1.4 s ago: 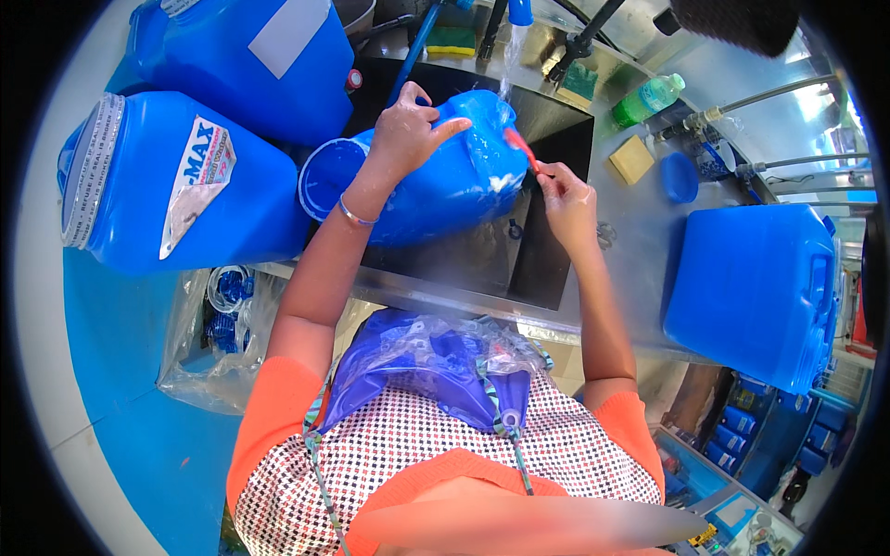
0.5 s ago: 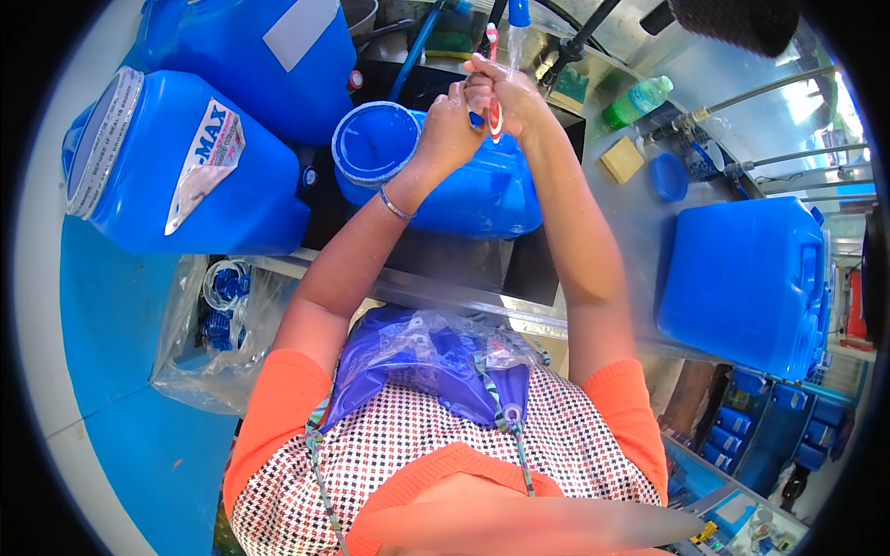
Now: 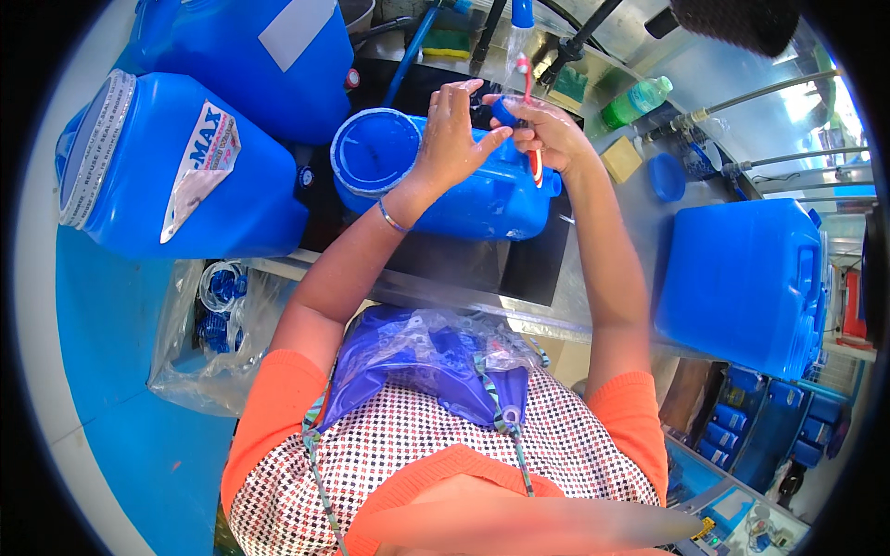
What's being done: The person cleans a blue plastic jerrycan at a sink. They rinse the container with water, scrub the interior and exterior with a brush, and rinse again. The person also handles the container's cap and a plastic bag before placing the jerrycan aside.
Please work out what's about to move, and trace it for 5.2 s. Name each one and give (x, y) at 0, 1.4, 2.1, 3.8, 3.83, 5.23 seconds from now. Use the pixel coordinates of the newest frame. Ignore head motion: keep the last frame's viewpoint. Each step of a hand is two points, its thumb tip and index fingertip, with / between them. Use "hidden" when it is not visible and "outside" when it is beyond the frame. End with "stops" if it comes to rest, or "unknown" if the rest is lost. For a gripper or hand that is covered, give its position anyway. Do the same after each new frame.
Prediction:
blue plastic jerrycan without label: (452, 188) (445, 187) (456, 182) (431, 191) (431, 188) (442, 189)
red and white toothbrush: (531, 122) (551, 110) (557, 143) (621, 173) stops
large blue screw cap: (375, 150) (356, 178) (369, 159) (474, 109) (475, 103) (511, 125)
small blue spout cap: (506, 111) (534, 143) (548, 159) hidden hidden hidden
clear printed plastic seal strip: (362, 192) (325, 202) (335, 181) (475, 146) (476, 141) (507, 165)
left hand: (504, 130)/(484, 94) (497, 153)/(468, 148) (513, 164)/(481, 153) (446, 161)/(422, 108) (447, 156)/(422, 105) (473, 176)/(462, 122)
right hand: (510, 99)/(493, 100) (532, 141)/(544, 136) (541, 151)/(554, 160) (579, 234)/(586, 212) (578, 229)/(589, 209) (596, 173)/(609, 166)

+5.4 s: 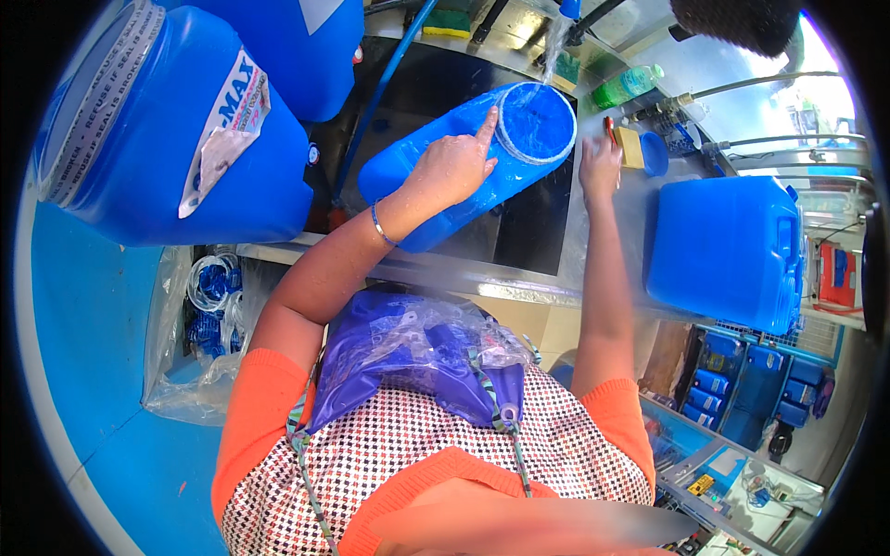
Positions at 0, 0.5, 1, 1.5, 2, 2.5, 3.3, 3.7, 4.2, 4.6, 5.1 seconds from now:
blue plastic jerrycan without label: (456, 174) (444, 176) (438, 170) (433, 151) (448, 161) (463, 160) (427, 136) (402, 137) stops
red and white toothbrush: (610, 136) (610, 136) (610, 136) (610, 136) (610, 136) (610, 136) (610, 136) (610, 136) (530, 137) (552, 112) (561, 110)
large blue screw cap: (537, 121) (525, 129) (510, 108) (455, 58) (512, 72) (537, 110) (501, 117) (513, 133) (514, 125) (498, 119) (507, 117)
clear printed plastic seal strip: (521, 157) (520, 169) (544, 116) (488, 137) hidden hidden hidden hidden hidden hidden hidden
left hand: (492, 164)/(489, 109) (472, 168)/(480, 109) (461, 153)/(460, 97) (439, 106)/(401, 74) (486, 128)/(457, 88) (494, 140)/(484, 108) (406, 99)/(386, 81) (505, 155)/(504, 142) (502, 146)/(501, 130) (488, 143)/(497, 127) (495, 138)/(504, 118)
right hand: (575, 140)/(592, 136) (555, 102)/(558, 98) (537, 82)/(541, 92) (548, 174)/(552, 175) (472, 96)/(487, 48) (481, 80)/(503, 86) (522, 76)/(499, 84) (547, 120)/(546, 113) (556, 159)/(534, 138) (550, 128)/(550, 124) (566, 123)/(565, 121)

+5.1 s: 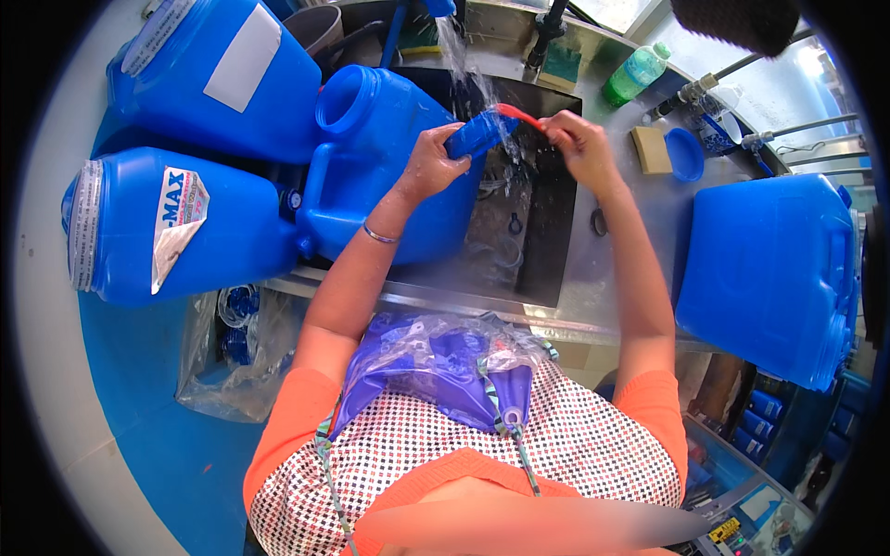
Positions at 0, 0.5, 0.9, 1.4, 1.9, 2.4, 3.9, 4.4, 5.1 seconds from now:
red and white toothbrush: (528, 120) (523, 122) (521, 118) (523, 114) (522, 114) (521, 112) (499, 123) (500, 121) (491, 121)
large blue screw cap: (480, 133) (483, 134) (484, 132) (482, 134) (477, 128) (484, 123) (452, 114) (442, 127) (458, 127)
left hand: (468, 158)/(477, 135) (470, 155)/(479, 137) (469, 148)/(474, 128) (472, 147)/(473, 131) (489, 145)/(478, 123) (476, 149)/(487, 112) (419, 114)/(424, 119) (412, 111)/(452, 105) (458, 154)/(459, 120)
right hand: (548, 131)/(546, 128) (547, 126)/(541, 120) (541, 122)/(534, 119) (543, 115)/(534, 110) (544, 113)/(540, 108) (543, 115)/(543, 110) (520, 134)/(521, 132) (514, 134)/(511, 133) (511, 137)/(508, 139)

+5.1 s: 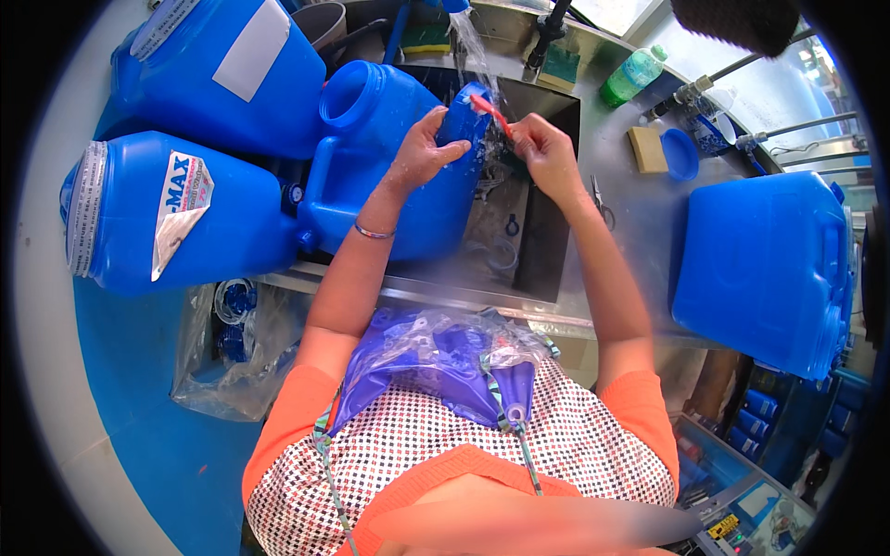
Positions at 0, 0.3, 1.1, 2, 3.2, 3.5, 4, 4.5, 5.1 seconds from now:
blue plastic jerrycan without label: (381, 163) (381, 163) (381, 163) (381, 163) (381, 163) (381, 163) (381, 163) (410, 161) (440, 169)
red and white toothbrush: (496, 117) (492, 130) (515, 121) (503, 128) (609, 141) (609, 141) (609, 141) hidden hidden
large blue screw cap: (464, 122) (477, 120) (476, 122) (486, 127) (487, 129) (523, 133) (448, 155) (639, 130) (684, 164)
small blue spout cap: (305, 240) (305, 240) (305, 240) (305, 240) (305, 240) (305, 240) (305, 240) (313, 220) (325, 194)
round blue lid: (679, 154) (679, 154) (679, 154) (679, 154) (712, 170) stops
left hand: (464, 148)/(465, 116) (461, 151)/(468, 126) (475, 146)/(472, 119) (463, 153)/(476, 136) (471, 169)/(482, 159) (512, 140)/(516, 139) (435, 172)/(446, 156) (362, 136)/(344, 148) (440, 157)/(411, 152)
right hand: (516, 133)/(514, 135) (516, 139)/(512, 137) (537, 124)/(529, 121) (526, 135)/(517, 132) (678, 155)/(688, 156) (613, 147)/(630, 128) (468, 190)/(458, 165) (642, 147)/(646, 136) (588, 139)/(595, 123)

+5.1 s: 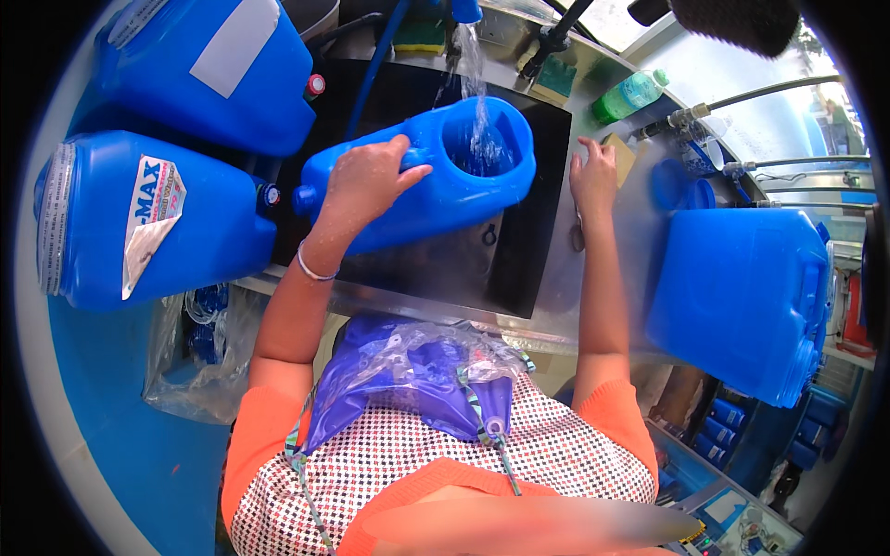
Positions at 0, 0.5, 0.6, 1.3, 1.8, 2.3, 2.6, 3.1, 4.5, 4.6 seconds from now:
blue plastic jerrycan without label: (424, 178) (384, 176) (382, 175) (382, 179) (407, 180) (431, 186) (428, 176) (428, 181) (407, 185) (414, 188)
red and white toothbrush: hidden hidden hidden hidden (463, 122) (450, 146) (460, 150) (464, 164) (516, 129) (511, 131)
small blue spout cap: (303, 200) (325, 276) (322, 282) (320, 286) hidden hidden hidden hidden hidden hidden
left hand: (427, 167)/(396, 159) (338, 163)/(318, 165) (334, 166)/(314, 169) (333, 175)/(315, 173) (419, 145)/(393, 107) (457, 129)/(454, 126) (445, 128)/(434, 111) (459, 168)/(465, 142) (404, 180)/(416, 141) (412, 185)/(426, 148)
right hand: (577, 155)/(586, 140) (476, 174)/(476, 173) (472, 176)/(472, 170) (461, 211)/(463, 208) (482, 139)/(474, 135) (475, 169)/(485, 153) (493, 169)/(485, 141) (500, 182)/(497, 164) (539, 147)/(529, 136) (542, 144)/(530, 131)

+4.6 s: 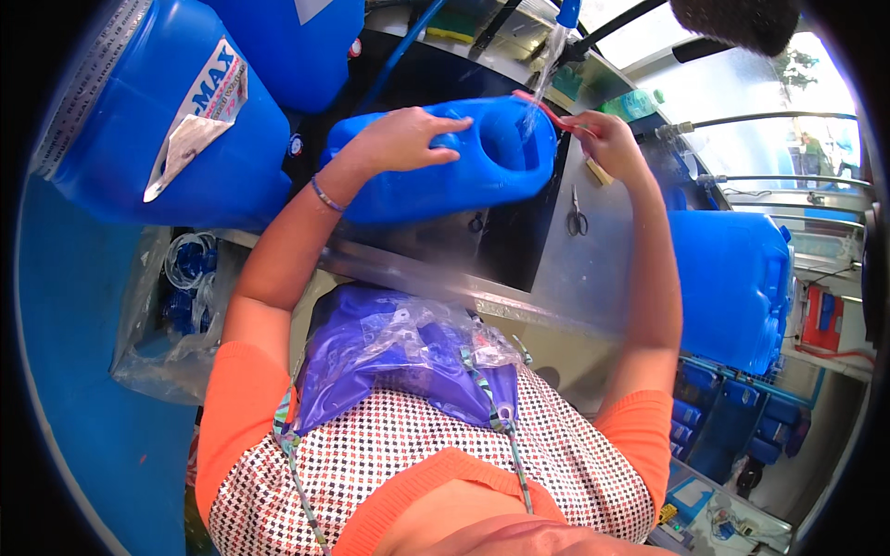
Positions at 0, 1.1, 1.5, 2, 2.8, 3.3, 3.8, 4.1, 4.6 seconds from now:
blue plastic jerrycan without label: (442, 163) (447, 151) (449, 150) (456, 153) (465, 153) (467, 151) (466, 149) (462, 158) (460, 159)
red and white toothbrush: (553, 117) (535, 100) (541, 114) (513, 80) (538, 83) (561, 142) (575, 140) (586, 78) (597, 178)
left hand: (451, 155)/(465, 124) (480, 134)/(469, 102) (483, 135)/(471, 104) (485, 141)/(487, 107) (472, 138)/(496, 108) (484, 139)/(500, 108) (488, 139)/(498, 108) (495, 145)/(469, 127) (498, 116)/(499, 53)
right hand: (566, 135)/(556, 123) (573, 88)/(566, 79) (576, 101)/(572, 86) (555, 75)/(547, 68) (576, 83)/(573, 79) (580, 125)/(583, 137) (612, 135)/(605, 136) (614, 90)/(607, 80) (596, 200)/(597, 184)

